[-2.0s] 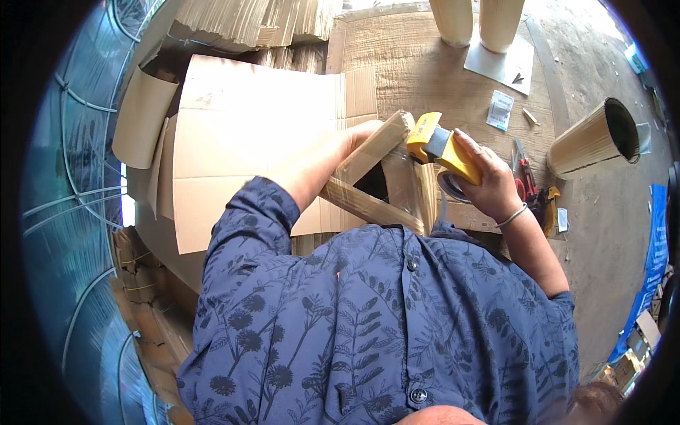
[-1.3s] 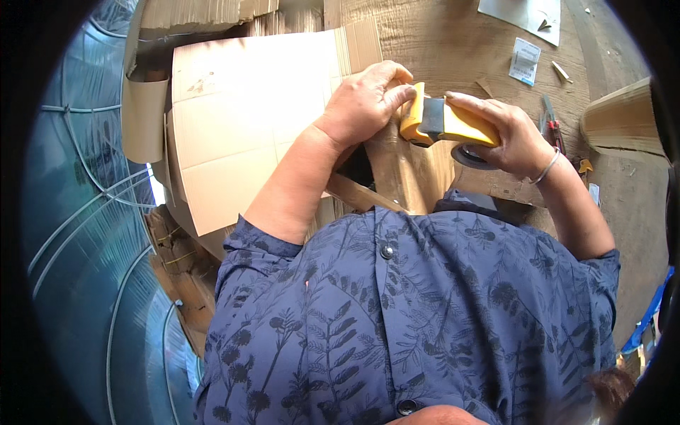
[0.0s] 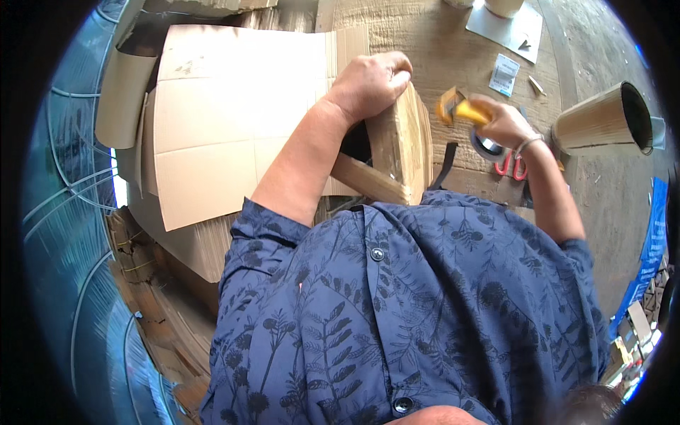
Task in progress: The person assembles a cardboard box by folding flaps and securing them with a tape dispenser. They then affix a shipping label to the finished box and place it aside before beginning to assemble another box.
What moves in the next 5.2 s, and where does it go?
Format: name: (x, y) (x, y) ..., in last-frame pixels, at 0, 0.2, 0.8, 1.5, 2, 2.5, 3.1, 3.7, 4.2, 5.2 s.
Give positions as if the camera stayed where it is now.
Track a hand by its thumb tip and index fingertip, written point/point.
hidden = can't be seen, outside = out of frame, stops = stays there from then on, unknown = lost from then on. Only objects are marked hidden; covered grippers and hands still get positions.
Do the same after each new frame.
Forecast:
triangular cardboard box: (391, 149) (383, 152) (349, 182) (428, 120) (431, 115) (431, 115) (431, 115) (431, 115) (428, 115) (411, 97)
yellow tape dispenser: (467, 115) (443, 114) (431, 109) (499, 44) (387, 147) (401, 180) (398, 169) (408, 172) (406, 168) (393, 175)
left hand: (402, 76)/(403, 70) (391, 73)/(396, 62) (301, 171)/(283, 147) (385, 153)/(374, 137) (356, 134)/(369, 137) (364, 120)/(367, 121) (375, 97)/(376, 98) (386, 116)/(382, 108) (388, 136)/(396, 122) (359, 83)/(349, 94)
right hand: (478, 130)/(470, 104) (445, 127)/(454, 97) (423, 117)/(419, 117) (492, 58)/(492, 50) (412, 167)/(403, 128) (416, 210)/(405, 167) (406, 199)/(406, 158) (414, 199)/(415, 163) (413, 193)/(414, 161) (402, 198)/(403, 168)

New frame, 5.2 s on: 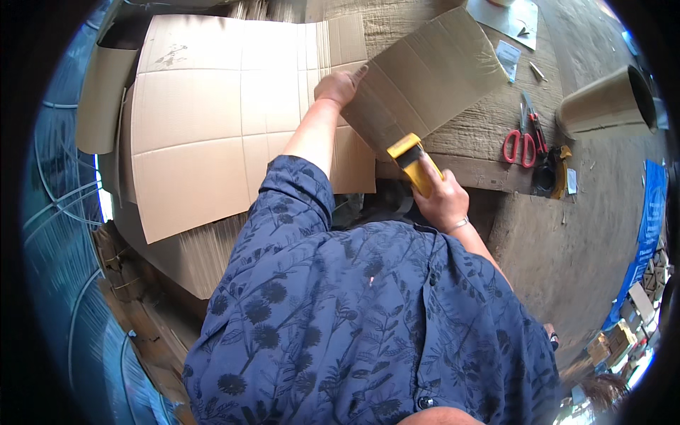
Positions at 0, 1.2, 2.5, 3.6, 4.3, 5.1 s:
triangular cardboard box: (423, 83) (386, 39) (399, 50) (429, 78) stops
yellow tape dispenser: (412, 163) (371, 97) (549, 85) stops
printed shipping label: (508, 60) (508, 60) (508, 60) (493, 79) (507, 61) (510, 64)
left hand: (367, 67)/(353, 81) (344, 18)/(321, 36) (366, 86)/(366, 53) (449, 58)/(451, 62) (474, 69)/(476, 70) (481, 84)/(484, 80)
right hand: (417, 190)/(420, 156) (379, 127)/(379, 93) (539, 105)/(560, 92) (513, 73)/(504, 71) (502, 71)/(498, 75) (502, 72)/(498, 74)

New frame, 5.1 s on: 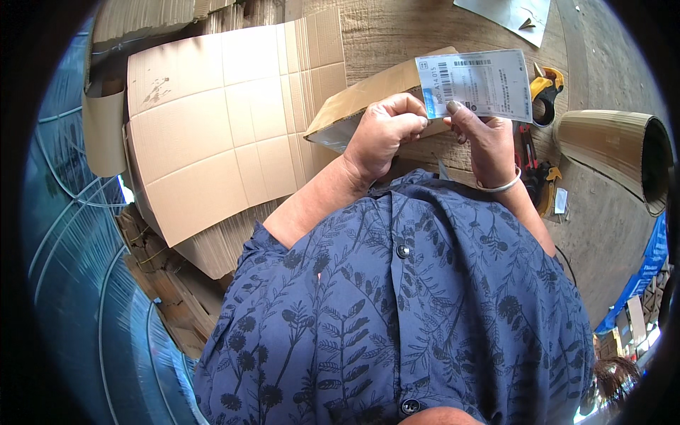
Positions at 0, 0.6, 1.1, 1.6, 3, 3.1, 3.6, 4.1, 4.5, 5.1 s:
printed shipping label: (473, 85) (469, 84) (461, 85) (433, 84) (348, 95) (341, 100) (314, 122) (300, 68) (328, 76) (336, 77)
white label backing paper: hidden hidden hidden hidden hidden hidden (376, 104) (382, 54) (395, 61) (411, 71)
left hand: (421, 122)/(425, 117) (421, 124)/(423, 117) (421, 126)/(422, 116) (403, 117)/(401, 113) (374, 106)/(384, 101) (366, 111)/(373, 104) (367, 138)/(370, 138) (345, 76)/(352, 77) (344, 88)/(347, 90) (397, 115)/(379, 97)
right hand: (450, 106)/(448, 105) (448, 106)/(442, 106) (445, 107)/(440, 114) (465, 88)/(461, 92) (383, 137)/(382, 127) (378, 153)/(374, 141) (390, 108)/(391, 114) (387, 43)/(389, 57) (386, 67)/(395, 69) (410, 68)/(423, 71)

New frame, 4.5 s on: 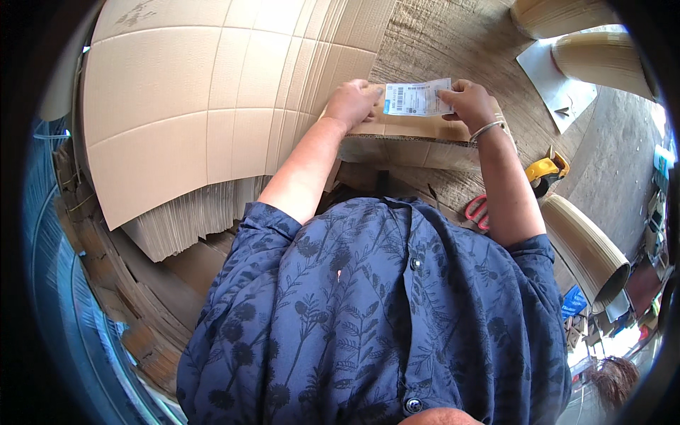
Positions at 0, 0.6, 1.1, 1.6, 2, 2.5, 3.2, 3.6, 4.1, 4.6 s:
triangular cardboard box: (416, 127) (416, 127) (416, 127) (416, 127) (416, 127) (434, 141) (422, 140) (381, 117) (432, 236) (443, 169)
printed shipping label: (418, 99) (434, 111) (440, 112) (434, 114) (434, 114) (446, 141) (432, 143) (431, 152) hidden hidden
white label backing paper: (464, 104) (461, 111) (459, 116) (492, 124) (501, 123) (493, 116) (495, 107) (468, 139) (540, 128) (540, 128)
left hand: (380, 88)/(376, 87) (425, 143)/(406, 110) (422, 154)/(427, 107) (440, 145)/(453, 110) (402, 153)/(405, 109) (442, 157)/(452, 110) (339, 148)/(342, 132) (316, 98)/(309, 45) (407, 233)/(445, 226) (378, 118)/(391, 102)
right hand: (435, 90)/(441, 95) (453, 100)/(460, 106) (479, 107)/(477, 96) (507, 123)/(510, 114) (508, 125)/(510, 115) (505, 117)/(505, 108) (511, 113)/(510, 108) (472, 144)/(473, 138) (442, 229)/(464, 223) (414, 227)/(431, 216)

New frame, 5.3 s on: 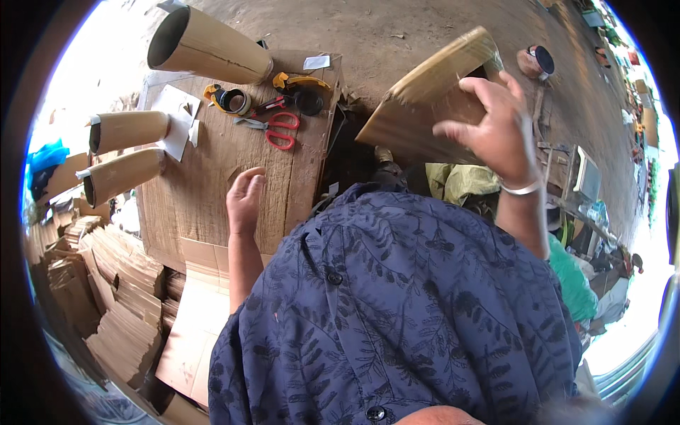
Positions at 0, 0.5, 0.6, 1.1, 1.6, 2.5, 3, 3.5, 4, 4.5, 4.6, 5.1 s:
triangular cardboard box: (430, 101) (446, 105) (443, 108) (439, 119) hidden hidden hidden hidden hidden hidden hidden hidden
flat creased cardboard sheet: (202, 319) (202, 319) (202, 319) (202, 319) (202, 319) (241, 329) (237, 290) (246, 253) (246, 238) (251, 244) stops
rolled cardboard tube: (209, 48) (209, 48) (209, 48) (209, 48) (209, 48) (209, 48) (209, 48) (217, 44) (187, 77) (173, 201) (181, 228) (221, 237)
folded white paper label: (170, 5) (170, 5) (170, 5) (170, 5) (170, 5) (170, 5) (170, 5) (170, 5) (132, 104) (125, 191) (141, 228) (218, 282)
left hand: (261, 176)/(262, 169) (328, 206)/(322, 195) (325, 214)/(317, 203) (342, 215)/(331, 207) (333, 278)/(331, 275) (297, 318)/(298, 310) (302, 287)/(306, 281) (315, 258)/(321, 249) (324, 246)/(333, 245) (264, 267)/(267, 262) (242, 273)/(244, 266) (216, 283)/(214, 281)
right hand: (437, 132)/(463, 84) (444, 109)/(451, 112) (445, 110)/(455, 112) (442, 120)/(446, 123) (403, 101)/(409, 102) (333, 181)/(333, 175) (217, 58)/(200, 44) (216, 23)/(210, 18) (169, 47)/(166, 41) (171, 201)/(162, 193) (185, 230)/(174, 228) (243, 276)/(241, 279)

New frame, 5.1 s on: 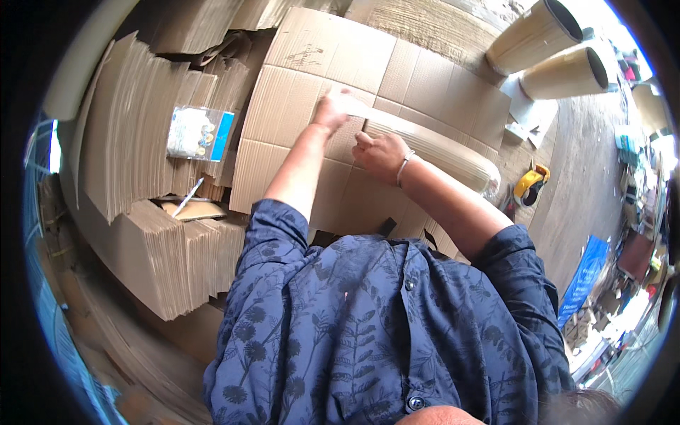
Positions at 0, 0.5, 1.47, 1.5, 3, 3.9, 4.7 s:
rolled cardboard tube: (430, 154) (439, 155) (467, 171) (467, 171) (461, 171) (443, 157) (443, 157)
folded white paper label: (353, 104) (451, 175) (502, 183) (502, 183) (502, 183) (502, 183) hidden
red and black utility knife: (510, 224) (510, 224) (510, 224) (510, 224) (510, 224) (504, 214) (432, 242)
left hand: (350, 99)/(349, 92) (442, 167)/(448, 145) (469, 185)/(483, 154) (470, 185)/(484, 154) (467, 184)/(486, 153) (363, 141)/(354, 122) (356, 140)/(350, 134)
right hand: (369, 163)/(362, 154) (460, 180)/(452, 176) (472, 192)/(466, 178) (473, 191)/(467, 178) (459, 207)/(461, 201) (498, 222)/(503, 221) (429, 258)/(436, 247)

